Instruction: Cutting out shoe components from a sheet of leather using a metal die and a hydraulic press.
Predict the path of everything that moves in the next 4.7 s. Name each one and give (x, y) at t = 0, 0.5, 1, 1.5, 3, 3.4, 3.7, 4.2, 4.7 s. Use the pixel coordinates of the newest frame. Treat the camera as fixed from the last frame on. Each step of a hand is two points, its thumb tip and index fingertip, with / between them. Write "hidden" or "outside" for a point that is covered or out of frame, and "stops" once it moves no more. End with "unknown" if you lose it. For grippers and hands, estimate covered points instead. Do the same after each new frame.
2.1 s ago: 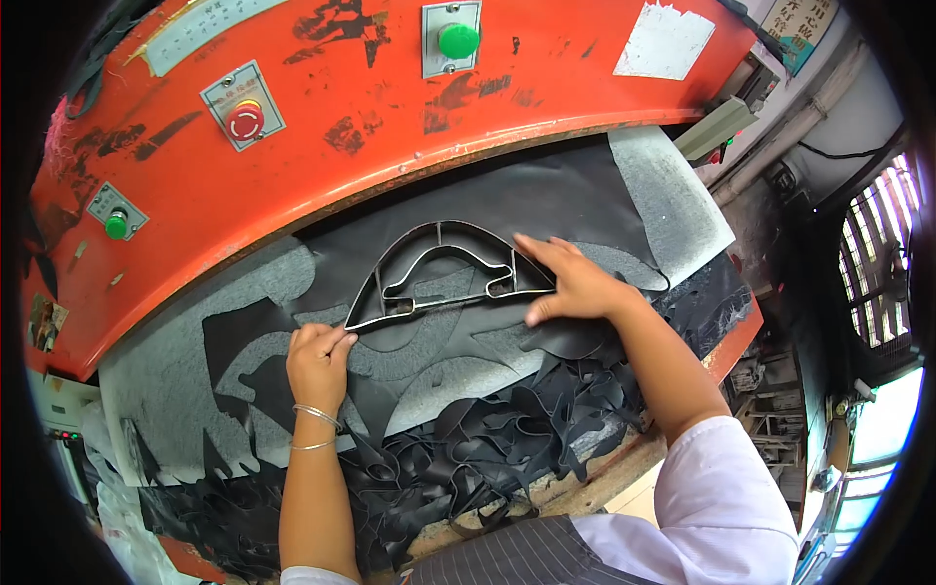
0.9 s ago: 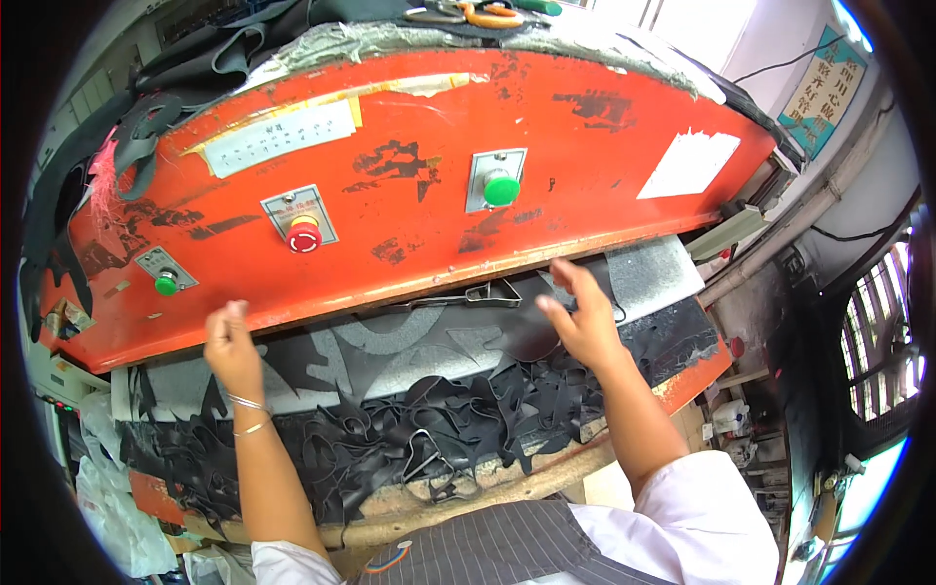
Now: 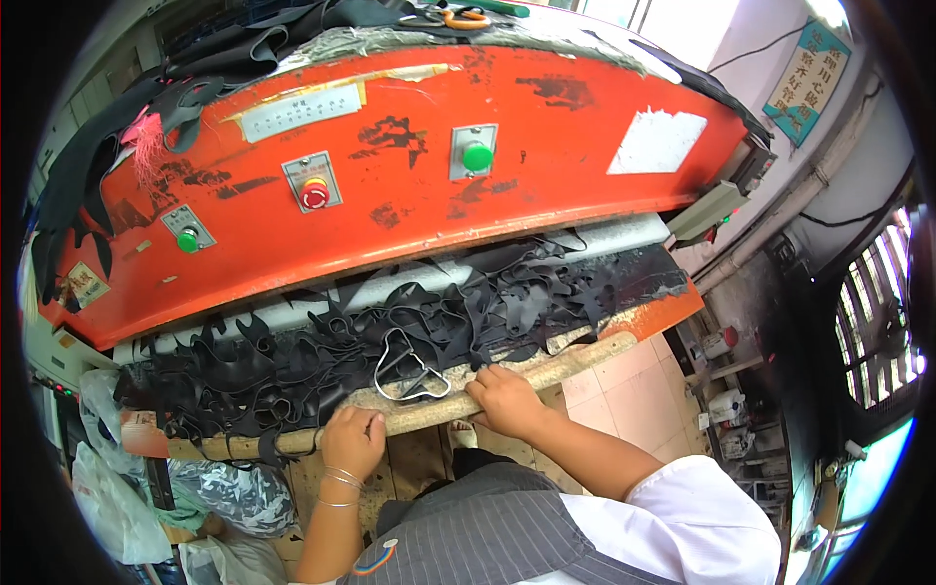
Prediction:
large arched metal cutting die: (423, 179) (423, 179) (416, 181) (513, 175) (520, 185) (530, 204) stops
sliding press table with cutting board and wooden handle: (409, 325) (429, 326) (429, 326) (429, 326) (429, 326) (429, 326) (429, 326) (437, 330) (428, 332)
left hand: (379, 420)/(376, 419) (355, 330)/(351, 332) (345, 239)/(345, 222) (356, 234)/(353, 224) (449, 211)/(444, 206) (302, 191)/(305, 198) (188, 199)/(196, 216) (397, 395)/(391, 400) (388, 378)/(379, 385)
right hand: (477, 422)/(475, 394) (441, 334)/(441, 312) (420, 227)/(425, 221) (515, 206)/(519, 201) (567, 225)/(573, 213) (546, 213)/(555, 191) (451, 141)/(465, 132) (524, 387)/(529, 363) (529, 366)/(539, 361)

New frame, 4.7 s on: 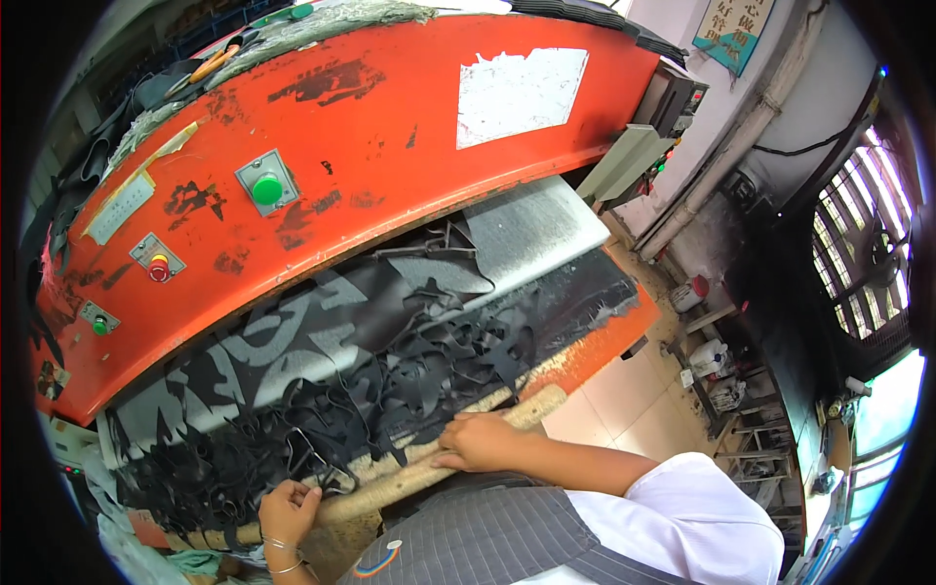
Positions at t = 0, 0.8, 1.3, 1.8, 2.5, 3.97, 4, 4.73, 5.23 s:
large arched metal cutting die: (431, 243) (492, 213) (559, 321) (504, 313) (458, 413) (479, 419) (478, 420) (478, 425) (475, 452)
bunch of cut black leather pieces: hidden hidden (526, 321) (484, 347) (133, 474) (173, 488) (166, 487) (165, 524) outside
sliding press table with cutting board and wooden handle: (373, 373) (352, 387) stops
left hand: (306, 488)/(301, 494) (322, 270)/(327, 253) (501, 262)/(542, 306) (505, 376)/(505, 347) (168, 487)/(161, 481) (176, 493)/(168, 489) (166, 489)/(161, 488) (171, 531)/(166, 526) outside
right hand: (437, 464)/(453, 448) (516, 238)/(517, 227) (591, 342)/(583, 332) (496, 426)/(477, 359) (485, 474)/(495, 453) (471, 481)/(481, 442) (470, 482)/(479, 442) (468, 482)/(472, 442) (440, 475)/(447, 423)

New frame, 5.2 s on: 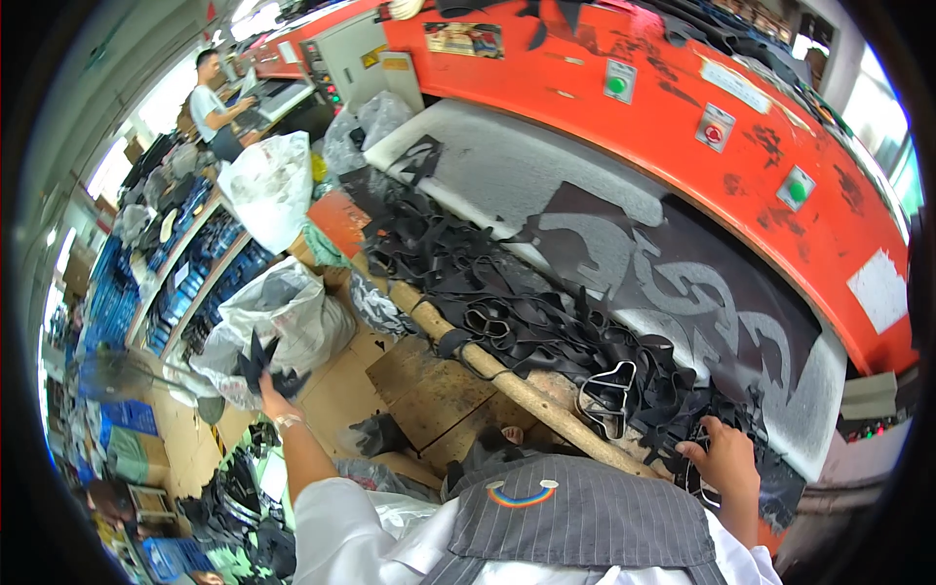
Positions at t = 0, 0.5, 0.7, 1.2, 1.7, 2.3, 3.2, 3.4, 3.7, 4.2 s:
large arched metal cutting die: (702, 465) hidden hidden hidden (700, 421) stops
black leather sheet with cutouts: (673, 278) (673, 278) (673, 278) (673, 278) (662, 273) (669, 272) (664, 268) (660, 274) (664, 275) (663, 255)
bunch of cut black leather pieces: (266, 366) (404, 544) (319, 575) hidden hidden hidden hidden hidden hidden hidden
left hand: (262, 371)/(268, 370) (407, 546)/(387, 544) outside (268, 473)/(266, 459) (535, 215)/(534, 200) (560, 191)/(547, 191) (553, 184)/(540, 184) (557, 194)/(561, 178) (531, 200)/(540, 177) (539, 212)/(545, 206)
right hand: (677, 455)/(708, 434) (646, 433)/(641, 405) (653, 410)/(650, 388) (601, 404)/(594, 366) (612, 369)/(616, 356) (606, 346)/(624, 338) (745, 304)/(756, 296) (746, 310)/(760, 305) (759, 329)/(777, 321) (461, 307)/(469, 275)

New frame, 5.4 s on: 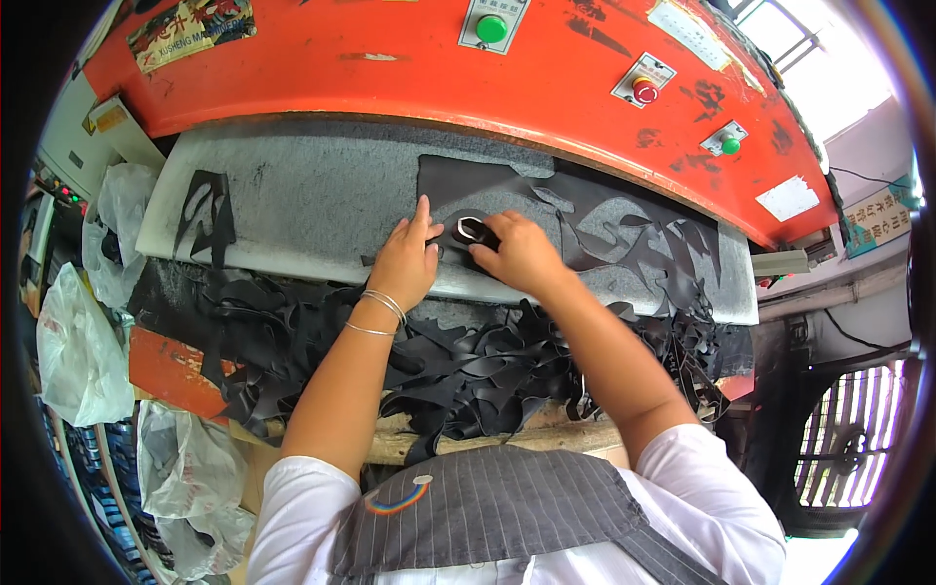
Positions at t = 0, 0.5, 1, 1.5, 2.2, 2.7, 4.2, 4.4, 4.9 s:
sliding press table with cutting board and wooden handle: (453, 300) (453, 300) (453, 300) (453, 300) (465, 304) (464, 314) (464, 314) (467, 315) (457, 306)
left hand: (431, 246)/(423, 194) (431, 246)/(432, 203) (430, 227)/(427, 189) (564, 180)/(532, 207) (456, 448)/(441, 446) (429, 254)/(435, 210) (441, 388)/(413, 395) (426, 461)/(414, 456) (431, 433)/(401, 435)
right hand: (477, 250)/(487, 228) (474, 275)/(479, 229) (517, 256)/(555, 202) (790, 227)/(810, 237) (504, 467)/(507, 445) (467, 252)/(484, 226) (595, 341)/(600, 314) (474, 486)/(475, 455) (495, 423)/(495, 396)

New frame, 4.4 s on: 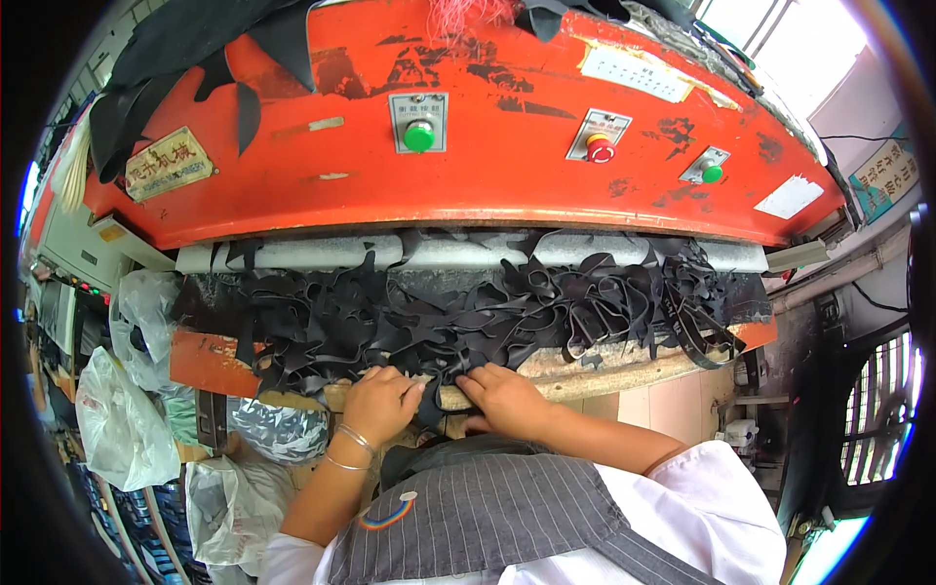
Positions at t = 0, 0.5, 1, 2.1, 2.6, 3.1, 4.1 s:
small curved metal cutting die: hidden (451, 196) (465, 171) hidden (435, 190) (435, 190) (435, 163)
sliding press table with cutting board and wooden handle: (475, 295) (463, 286) (465, 287) (465, 287) (465, 287) (474, 281) (452, 257)
left hand: (421, 390)/(413, 388) (423, 363)/(402, 370) (428, 238)/(421, 232) (438, 99)/(429, 105) (403, 355)/(392, 362) (399, 370)/(388, 375) (414, 204)/(407, 168)
right hand: (466, 418)/(464, 386) (472, 348)/(474, 330) (461, 190)/(460, 166) (684, 95)/(712, 101) (677, 152)/(697, 137) (448, 219)/(450, 192) (447, 183)/(444, 153)

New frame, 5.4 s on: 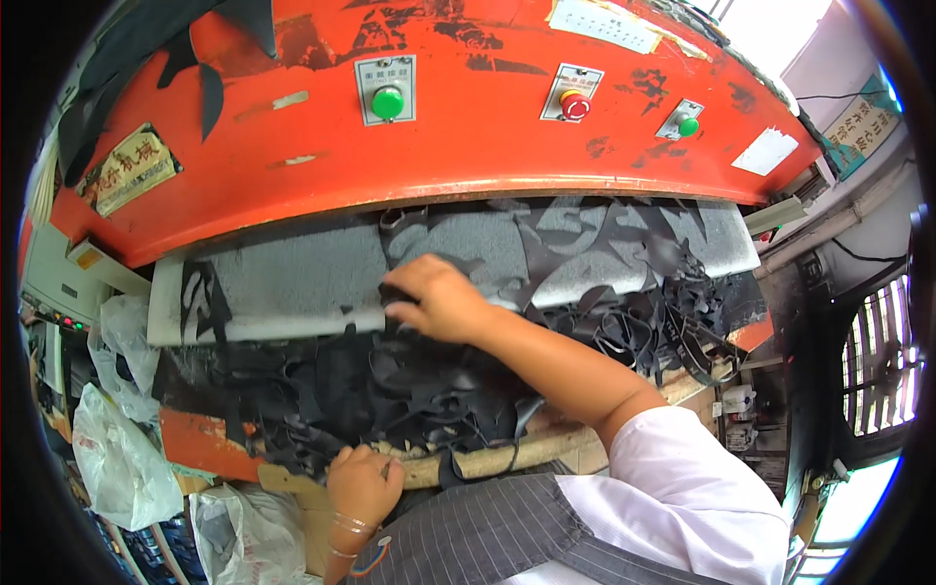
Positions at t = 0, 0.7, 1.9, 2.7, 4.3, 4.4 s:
small curved metal cutting die: (402, 218) (458, 197) hidden hidden (640, 210) (639, 211)
sliding press table with cutting board and wooden handle: (461, 336) (471, 328) (471, 328) (496, 321) (614, 282) (614, 282)
left hand: (395, 466)/(390, 461) (424, 256)/(416, 235) (402, 138)/(398, 148) (432, 453)/(429, 448) (613, 242)/(610, 226) (613, 242)/(610, 226)
right hand: (394, 316)/(389, 280) (462, 211)/(462, 182) (683, 117)/(718, 114) (450, 276)/(460, 238) (634, 234)/(631, 204) (634, 234)/(630, 204)

